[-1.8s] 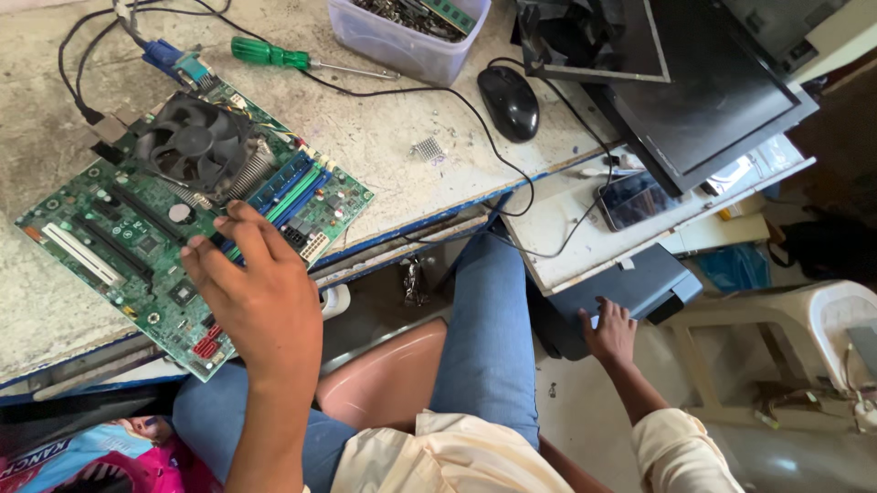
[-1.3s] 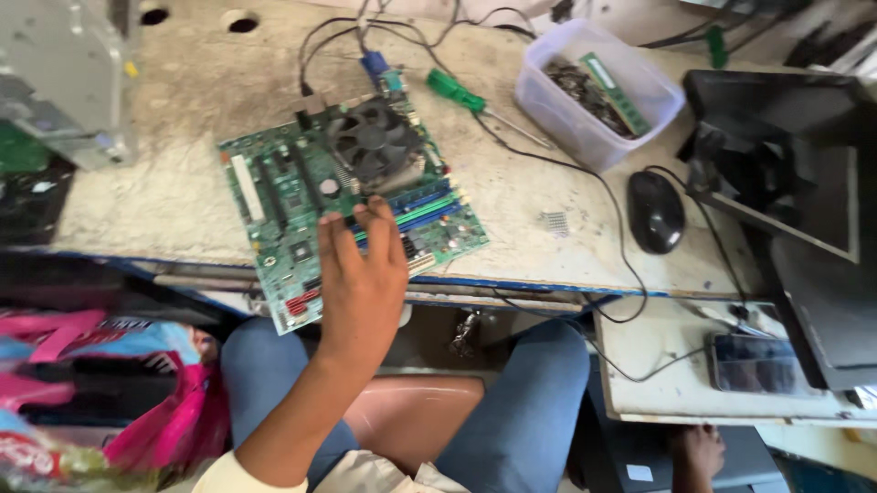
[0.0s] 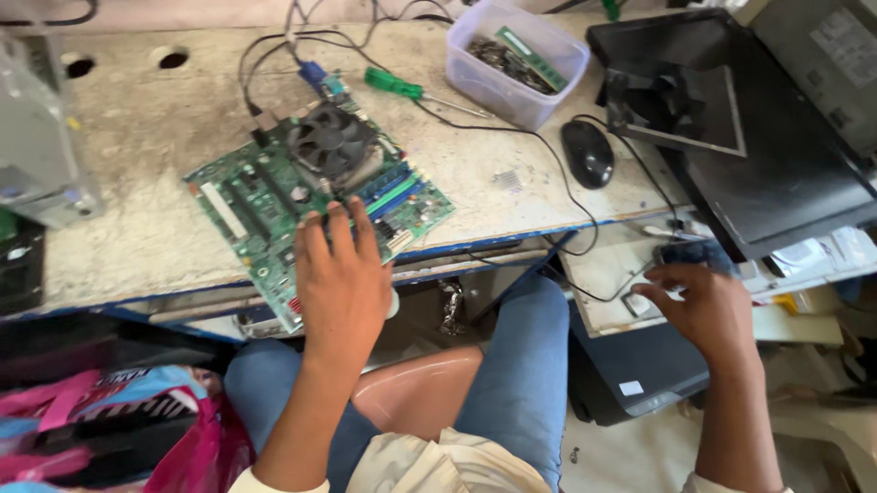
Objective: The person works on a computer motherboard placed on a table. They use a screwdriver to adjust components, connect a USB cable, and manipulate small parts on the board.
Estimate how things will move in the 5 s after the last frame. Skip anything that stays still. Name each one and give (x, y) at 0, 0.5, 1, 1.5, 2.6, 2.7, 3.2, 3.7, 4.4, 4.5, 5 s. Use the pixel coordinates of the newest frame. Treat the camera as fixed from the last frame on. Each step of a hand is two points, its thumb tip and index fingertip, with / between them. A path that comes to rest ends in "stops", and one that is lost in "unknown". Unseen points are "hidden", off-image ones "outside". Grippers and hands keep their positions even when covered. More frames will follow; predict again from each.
green motherboard with cooling fan: (319, 203) (282, 211) (278, 227) (306, 216) (305, 197) (304, 198) (312, 215) (312, 212) stops
left hand: (389, 267)/(353, 202) (379, 271)/(325, 223) (382, 282)/(328, 234) (315, 269)/(284, 217) (336, 328)/(303, 227) (326, 321)/(298, 222) (295, 237)/(292, 205) (287, 246)/(295, 202) (286, 248)/(286, 199) (292, 245)/(285, 199) (313, 227)/(300, 223)
right hand: (643, 291)/(657, 280) (301, 467)/(289, 443) (350, 459)/(338, 437) (421, 181)/(425, 152) (396, 198)/(408, 158) (396, 195)/(412, 158) (411, 161)/(401, 132) (407, 176)/(384, 162) (420, 168)/(399, 149) (409, 173)/(396, 158) (404, 163)/(392, 157)

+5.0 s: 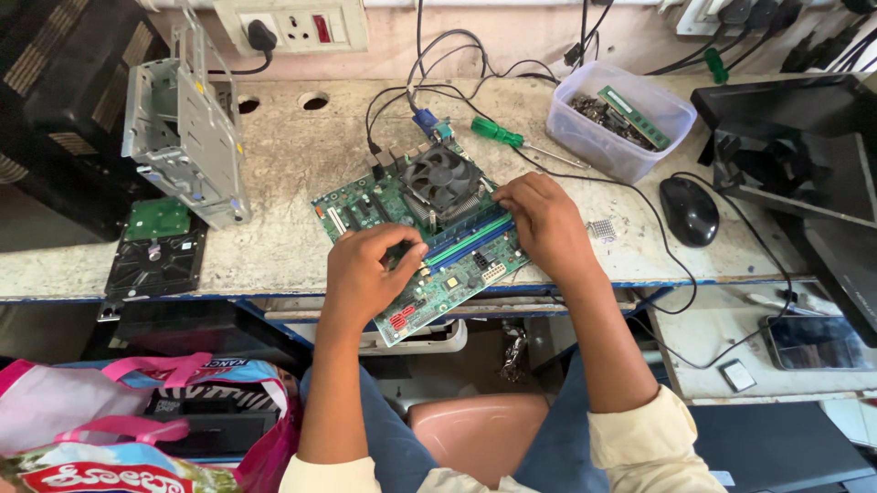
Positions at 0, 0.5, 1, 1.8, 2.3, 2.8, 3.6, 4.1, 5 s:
left hand: (426, 248)/(415, 243) (422, 240)/(414, 237) (422, 240)/(412, 236) (420, 241)/(412, 237) (419, 242)/(411, 236) (421, 243)/(420, 230) (427, 253)/(424, 246) (419, 252)/(424, 235) (399, 257)/(398, 222)
right hand: (509, 203)/(500, 197) (512, 200)/(498, 191) (511, 199)/(498, 187) (516, 196)/(499, 186) (512, 198)/(498, 190) (507, 202)/(495, 193) (481, 225)/(483, 218) (498, 207)/(493, 201) (516, 194)/(514, 181)

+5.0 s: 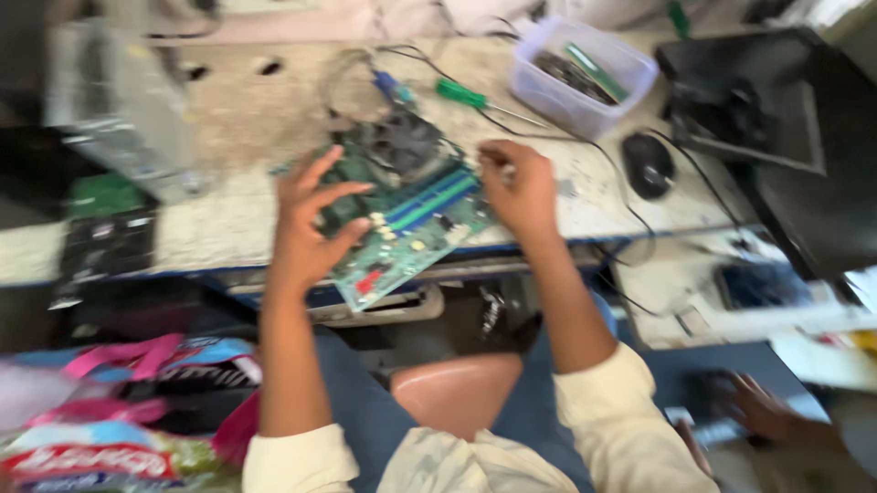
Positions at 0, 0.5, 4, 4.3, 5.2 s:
green motherboard with cooling fan: (391, 199) (397, 200) (466, 217) (427, 211) (428, 197)
left hand: (366, 225)/(363, 188) (391, 237)/(398, 212) (435, 221)/(417, 221) (396, 205)/(376, 205) (314, 190)/(321, 193)
right hand: (484, 157)/(481, 144) (484, 179)/(486, 169) (475, 193)/(489, 173) (526, 203)/(537, 200) (461, 299)/(480, 212)

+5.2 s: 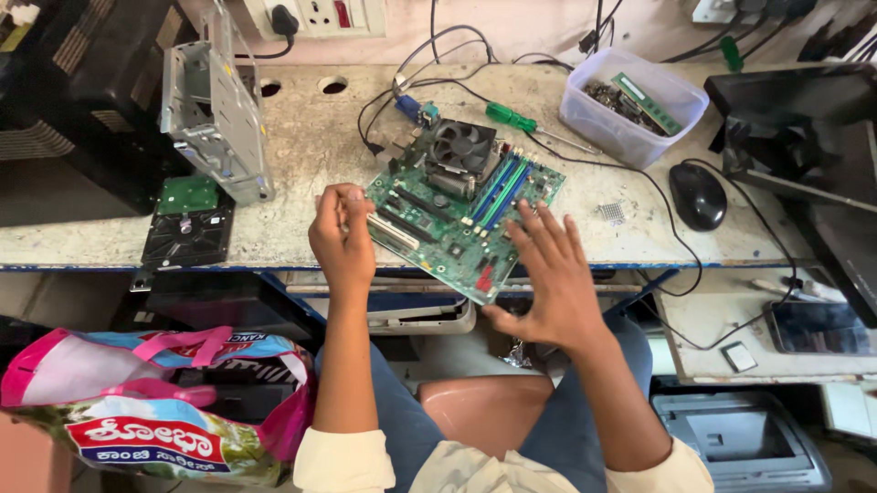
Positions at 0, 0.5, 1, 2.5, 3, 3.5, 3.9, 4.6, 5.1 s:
green motherboard with cooling fan: (463, 205) (471, 190) (475, 192) (484, 193) (481, 191) (480, 193) (481, 192) (473, 193) (474, 199)
green-handled screwdriver: (534, 127) (534, 127) (534, 127) (534, 127) (534, 127) (534, 127) (551, 132) (557, 143) (589, 62)
left hand: (355, 193)/(361, 197) (394, 229)/(397, 212) (384, 216)/(385, 198) (452, 180)/(457, 116) (450, 176)/(457, 112) (451, 177)/(456, 114) (452, 175)/(456, 111) (442, 170)/(454, 111) (443, 173)/(453, 116)
right hand: (490, 307)/(513, 221) (522, 271)/(514, 213) (515, 209)/(514, 200) (649, 184)/(648, 171) (620, 220)/(620, 193) (599, 162)/(601, 144) (589, 144)/(572, 132) (587, 150)/(588, 141) (571, 97)/(567, 94)

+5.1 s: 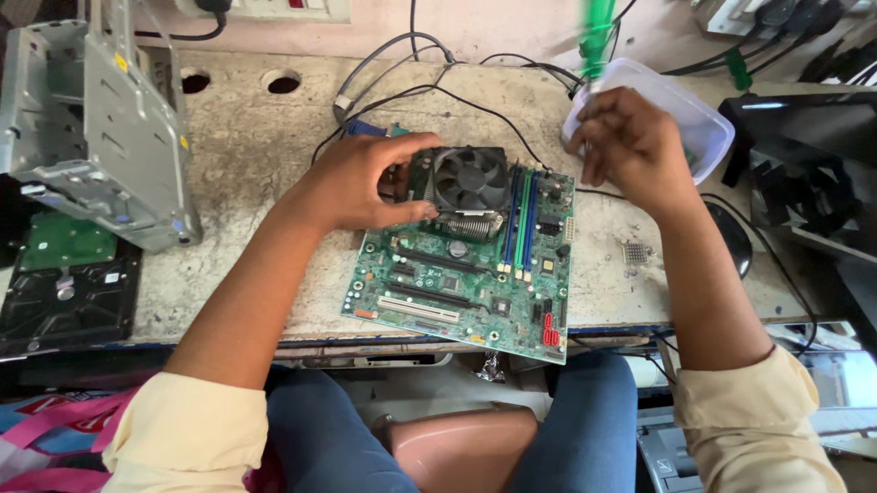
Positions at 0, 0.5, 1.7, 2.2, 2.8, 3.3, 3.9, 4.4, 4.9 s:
green-handled screwdriver: (592, 79) (546, 202) (541, 217) (538, 222) (623, 163) (624, 195) (617, 196) stops
left hand: (427, 218)/(440, 146) (432, 218)/(441, 146) (429, 216)/(439, 142) (429, 219)/(438, 144) (426, 220)/(434, 147) (412, 198)/(411, 137) (438, 253)/(431, 260) (441, 254)/(441, 264) (431, 252)/(430, 257)
right hand: (586, 131)/(580, 126) (513, 228)/(512, 224) (502, 243)/(510, 234) (502, 245)/(509, 236) (593, 176)/(576, 176) (613, 204)/(638, 215) (612, 210)/(629, 205) stops

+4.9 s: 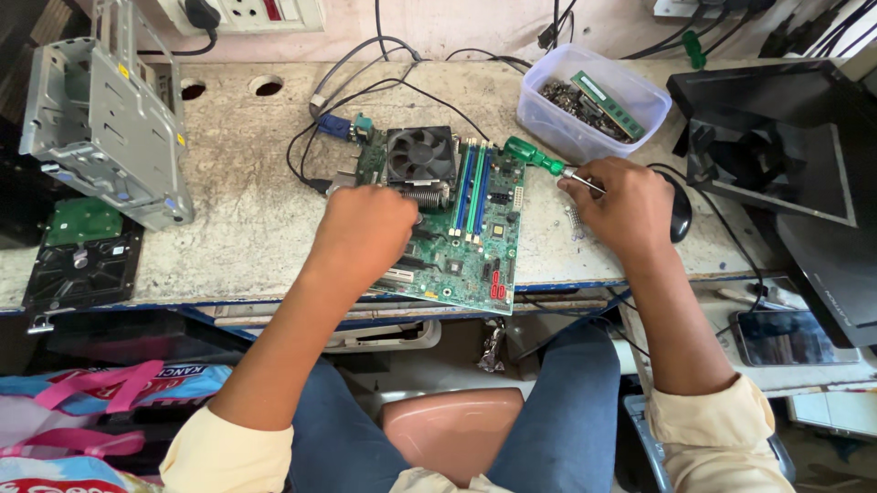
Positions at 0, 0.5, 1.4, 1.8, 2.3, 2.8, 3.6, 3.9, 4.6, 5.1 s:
green-handled screwdriver: (562, 170) (561, 170) (558, 175) (555, 174) (552, 171) (552, 171) (554, 165) (568, 169) (574, 156) (764, 122)
silver coin cell battery: hidden hidden (409, 221) (377, 214) (401, 229) (407, 233) (401, 240) (399, 238) (459, 271) (453, 268)
left hand: (398, 223)/(398, 229) (401, 216)/(403, 223) (400, 227)/(398, 218) (369, 222)/(369, 213) (388, 236)/(388, 225) (393, 251)/(395, 214) (400, 256)/(398, 227) (400, 251)/(397, 225) (464, 283)/(456, 260) (457, 282)/(450, 260)
right hand: (562, 185)/(580, 178) (561, 185)/(578, 179) (558, 189)/(578, 181) (557, 182)/(575, 174) (427, 243)/(429, 227) (423, 230)/(421, 233) (550, 178)/(569, 160) (568, 188)/(585, 173) (580, 163)/(592, 162) (741, 121)/(721, 128)

